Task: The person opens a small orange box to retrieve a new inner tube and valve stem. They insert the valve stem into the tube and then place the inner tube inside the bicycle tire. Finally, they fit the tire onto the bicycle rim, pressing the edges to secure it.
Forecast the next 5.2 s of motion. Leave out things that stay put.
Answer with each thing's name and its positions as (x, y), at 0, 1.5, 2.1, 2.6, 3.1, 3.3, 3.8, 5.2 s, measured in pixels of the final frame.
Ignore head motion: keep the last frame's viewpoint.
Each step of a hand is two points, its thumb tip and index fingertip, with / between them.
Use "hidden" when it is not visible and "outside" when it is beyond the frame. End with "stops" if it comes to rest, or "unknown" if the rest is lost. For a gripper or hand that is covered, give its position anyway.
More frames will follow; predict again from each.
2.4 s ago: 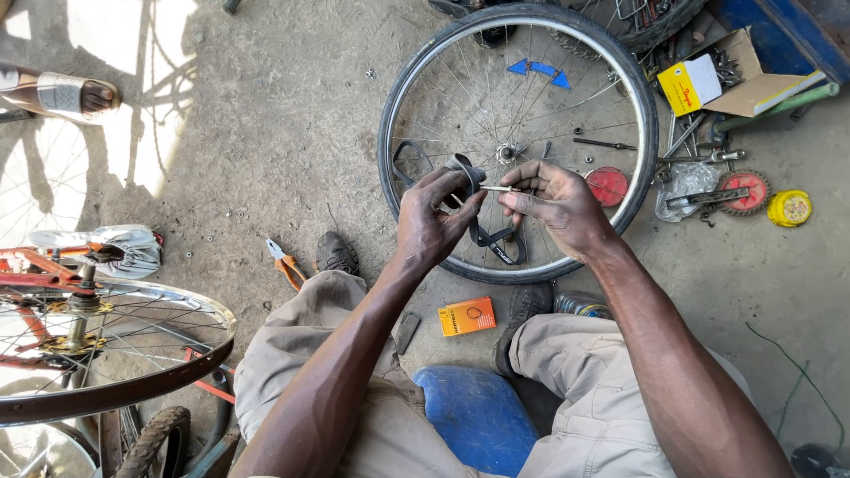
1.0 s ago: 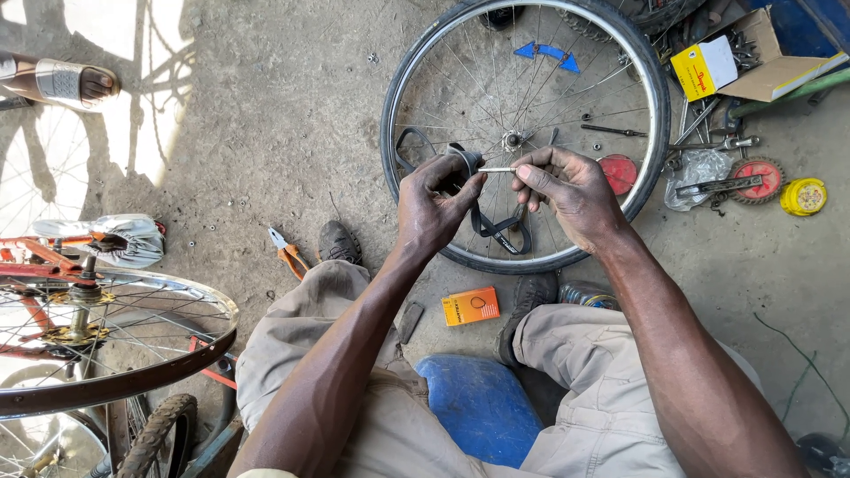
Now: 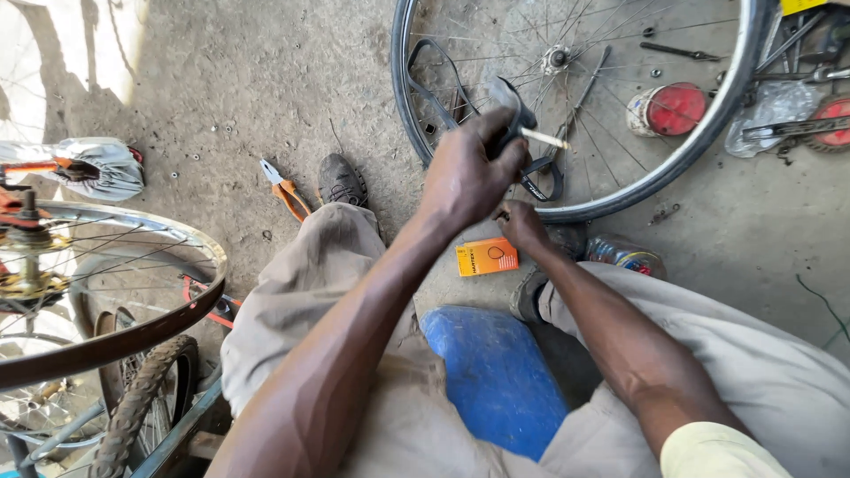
black inner tube with valve stem: (507, 117) (476, 147) (436, 127) (358, 185) (277, 157) hidden (357, 189) (549, 271)
bicycle wheel with gray tire and blue reflector: (568, 60) (565, 59) (576, 56) (576, 64) (468, 87) (444, 71) (533, 14) (530, 198)
left hand: (521, 145)/(516, 113) (472, 178)/(475, 150) (420, 142)/(416, 124) (295, 116)/(309, 113) (145, 79)/(181, 70) unknown
right hand: (496, 220)/(497, 217) (586, 195)/(597, 180) (652, 172)/(663, 188) (654, 170)/(671, 164) (511, 238)/(536, 233) (526, 223)/(545, 221) (688, 134)/(726, 106) (633, 247)/(670, 114)

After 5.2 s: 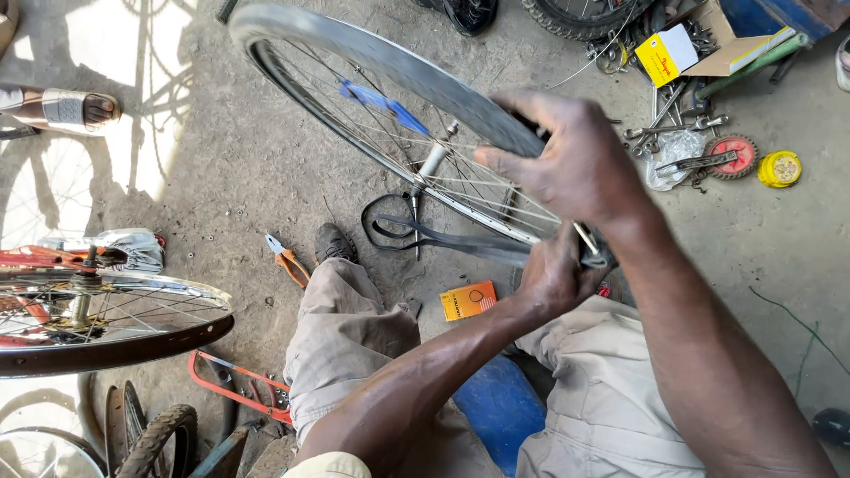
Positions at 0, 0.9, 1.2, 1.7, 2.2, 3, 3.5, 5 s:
black inner tube with valve stem: (491, 248) (416, 195) (452, 217) (449, 295) (464, 169) (571, 271) (576, 264) (760, 373)
bicycle wheel with gray tire and blue reflector: (432, 146) (510, 166) (489, 157) (473, 182) (514, 249) (590, 240) (568, 225) hidden
left hand: (606, 265)/(584, 215) (353, 107)/(403, 95) (499, 218)/(494, 207) (592, 320)/(554, 286) (512, 185)/(511, 199) (598, 275)/(607, 300) (615, 294)/(593, 277) unknown
right hand: (488, 161)/(495, 98) (682, 225)/(675, 189) (581, 177)/(588, 128) (425, 35)/(430, 46) (551, 283)/(556, 198) (649, 237)/(616, 177) (577, 240)/(575, 227) outside

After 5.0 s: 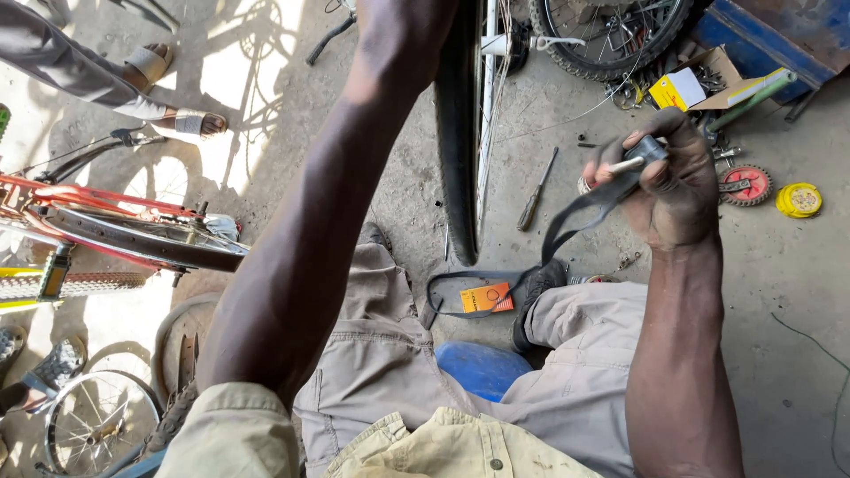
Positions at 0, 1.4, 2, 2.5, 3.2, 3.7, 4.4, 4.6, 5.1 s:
black inner tube with valve stem: (591, 202) (538, 181) (555, 170) (562, 192) (558, 201) (553, 201) (543, 211) (538, 209) (530, 205)
bicycle wheel with gray tire and blue reflector: hidden (493, 179) (504, 161) (523, 158) (522, 176) stops
right hand: (658, 172)/(640, 140) (577, 131)/(573, 141) (584, 151)/(570, 169) (590, 165)/(589, 158) (574, 172)/(570, 170) (548, 185)/(559, 170) (549, 188)/(571, 172) (545, 186)/(572, 166) (537, 179)/(563, 159)

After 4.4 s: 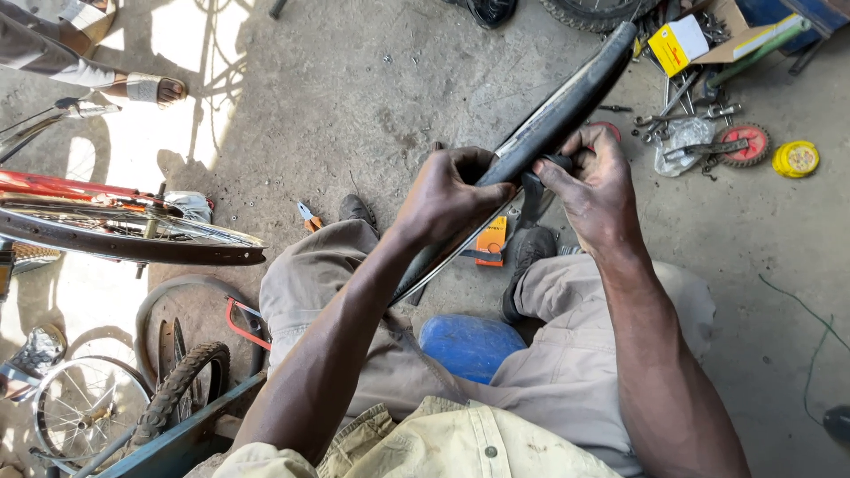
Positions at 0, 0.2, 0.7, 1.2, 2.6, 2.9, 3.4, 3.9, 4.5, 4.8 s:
black inner tube with valve stem: (534, 193) (528, 190) (519, 186) (515, 181) (515, 183) (524, 177) (590, 149) (581, 149) (515, 239) (508, 241)
bicycle wheel with gray tire and blue reflector: (511, 159) (510, 165) (507, 159) (499, 161) (500, 158) (498, 155) (512, 126) (458, 157) (459, 192) (459, 200)
left hand: (509, 191)/(501, 173) (506, 193)/(503, 179) (503, 199)/(492, 178) (493, 181)/(488, 158) (494, 180)/(488, 148) (497, 170)/(487, 146) (504, 147)/(478, 122) (450, 157)/(456, 138) (474, 249)/(483, 215) (481, 254)/(485, 229)
right hand: (541, 166)/(566, 148) (537, 163)/(567, 139) (528, 156)/(557, 131) (522, 148)/(554, 126) (523, 149)/(530, 130) (537, 144)/(547, 131) (645, 110)/(658, 99) (599, 107)/(604, 94) (529, 215)/(537, 208) (522, 218)/(534, 215)

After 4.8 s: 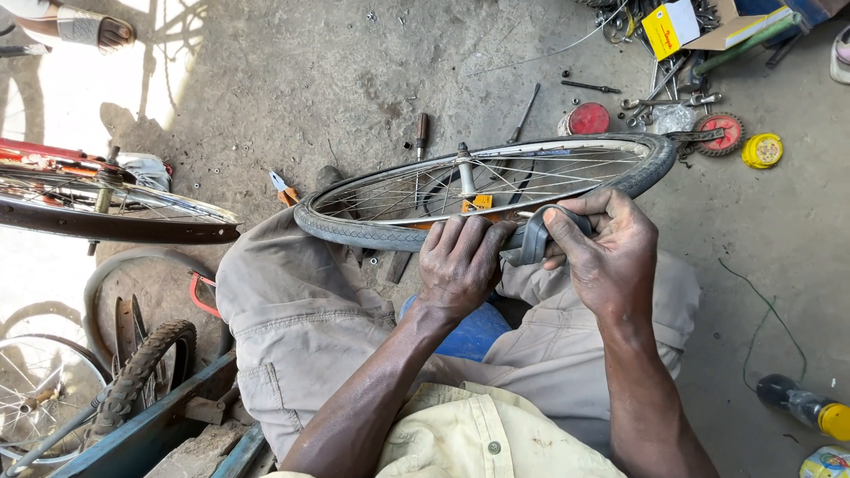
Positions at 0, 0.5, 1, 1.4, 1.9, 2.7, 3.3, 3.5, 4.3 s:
black inner tube with valve stem: (534, 236) (526, 242) (534, 241) (541, 232) (480, 209) (450, 91) (394, 111) (552, 61) (537, 167)
bicycle wheel with gray tire and blue reflector: (481, 189) (484, 197) (491, 202) (496, 195) (470, 184) (492, 129) (477, 121) (474, 106) (432, 141)
left hand: (500, 247)/(508, 222) (498, 255)/(509, 234) (507, 254)/(512, 222) (533, 307)/(508, 258) (454, 261)/(437, 245) (398, 139)/(375, 113) (531, 82)/(512, 55) (505, 91)/(474, 69) (437, 139)/(421, 96)
right hand: (551, 212)/(563, 209) (534, 225)/(551, 203) (538, 222)/(562, 213) (549, 207)/(569, 201) (558, 176)/(579, 171) (574, 32)/(593, 40) (530, 91)/(562, 37) (632, 64)/(672, 28) outside

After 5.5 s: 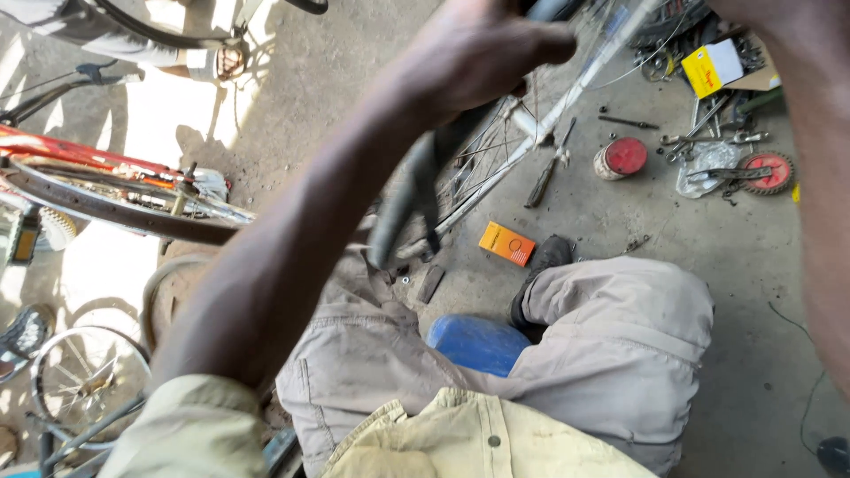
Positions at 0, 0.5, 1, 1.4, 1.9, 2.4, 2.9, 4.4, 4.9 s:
black inner tube with valve stem: (425, 179) (475, 42) (490, 126) (575, 144) (566, 141) (512, 144) (475, 172) (468, 175) (484, 192)
bicycle wheel with gray tire and blue reflector: (511, 113) (498, 122) (497, 167) (517, 170) (501, 169) (497, 156) stops
left hand: (577, 49)/(558, 38) (534, 43)/(493, 35) (531, 94)/(493, 97) (528, 179)/(520, 121) (489, 139)/(482, 101) (508, 122)/(493, 80) (447, 111)/(448, 56) (453, 112)/(457, 74) (464, 132)/(453, 94)
right hand: (630, 23)/outside (548, 165)/(560, 92) (591, 170)/(593, 120) (599, 168)/(600, 120) (674, 213)/(689, 178) (668, 206)/(686, 190) (537, 120)/(534, 82) (498, 111)/(504, 84) (528, 142)/(544, 81)

